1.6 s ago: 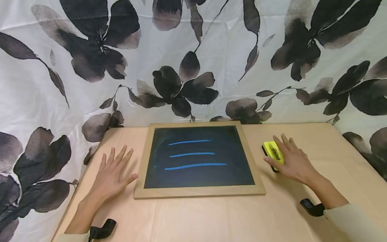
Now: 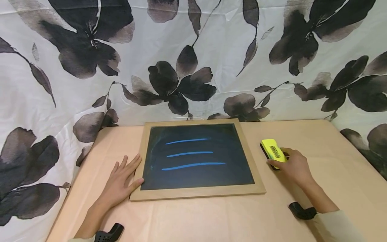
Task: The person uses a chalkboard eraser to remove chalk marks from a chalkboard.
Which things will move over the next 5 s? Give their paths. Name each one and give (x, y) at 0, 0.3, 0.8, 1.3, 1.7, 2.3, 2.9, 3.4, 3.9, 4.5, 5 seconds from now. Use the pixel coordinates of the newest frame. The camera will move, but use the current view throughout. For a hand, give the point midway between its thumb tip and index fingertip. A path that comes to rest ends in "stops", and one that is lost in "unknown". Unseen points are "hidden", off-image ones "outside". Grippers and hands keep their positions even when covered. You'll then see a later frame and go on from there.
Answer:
yellow chalkboard eraser: (273, 153) (273, 147) (250, 141) (233, 139) (227, 139) (221, 137) (210, 135) (198, 135) (187, 135) (172, 136) (167, 136)
right hand: (280, 156) (280, 151) (258, 144) (241, 141) (233, 140) (227, 137) (215, 135) (202, 135) (190, 136) (176, 136) (171, 136)

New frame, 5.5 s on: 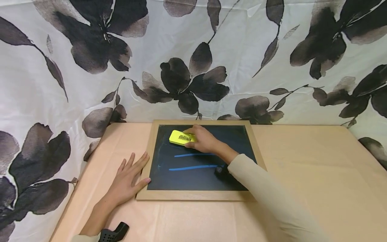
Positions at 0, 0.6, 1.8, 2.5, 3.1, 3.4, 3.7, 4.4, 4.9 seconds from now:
yellow chalkboard eraser: (184, 139) (220, 138) (228, 138) (211, 135) (193, 136) (186, 135) (182, 136) (176, 137) (175, 138)
right hand: (189, 139) (224, 139) (231, 137) (213, 134) (196, 134) (189, 135) (184, 135) (178, 136) (177, 139)

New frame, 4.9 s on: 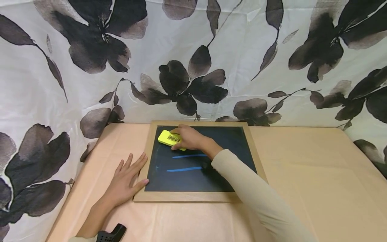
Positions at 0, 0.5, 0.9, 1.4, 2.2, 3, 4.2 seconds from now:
yellow chalkboard eraser: (173, 140) (185, 142) (220, 145) (230, 149) (210, 149) (188, 149) (168, 151)
right hand: (175, 141) (186, 143) (223, 144) (233, 148) (214, 148) (191, 148) (171, 151)

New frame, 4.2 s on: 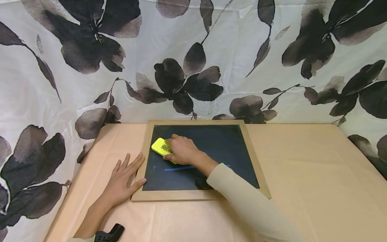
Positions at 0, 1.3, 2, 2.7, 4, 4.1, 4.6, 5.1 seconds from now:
yellow chalkboard eraser: (165, 150) (228, 149) (234, 149) (221, 149) (173, 150) (171, 150) (165, 152) (178, 152)
right hand: (169, 149) (231, 149) (237, 149) (222, 150) (174, 151) (172, 151) (167, 153) (180, 152)

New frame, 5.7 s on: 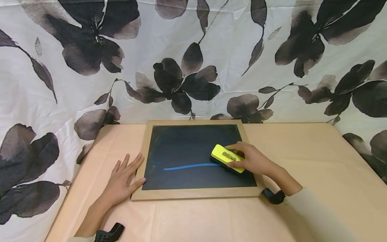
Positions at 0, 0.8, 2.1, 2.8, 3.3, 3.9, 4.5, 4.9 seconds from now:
yellow chalkboard eraser: (229, 159) (230, 159) (194, 161) (167, 162) (168, 167) (202, 164) (233, 157) (233, 156)
right hand: (230, 157) (233, 160) (196, 161) (169, 163) (170, 168) (204, 165) (235, 157) (237, 156)

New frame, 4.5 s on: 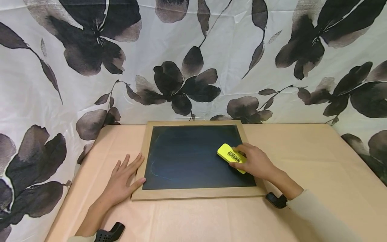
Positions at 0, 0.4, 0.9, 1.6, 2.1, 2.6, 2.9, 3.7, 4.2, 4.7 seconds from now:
yellow chalkboard eraser: (233, 158) (234, 157) (225, 158) (198, 160) (171, 164) (167, 169) (179, 168) (227, 164) (240, 163) (266, 150)
right hand: (236, 158) (238, 157) (228, 158) (200, 160) (174, 165) (170, 170) (182, 170) (231, 164) (246, 164) (273, 148)

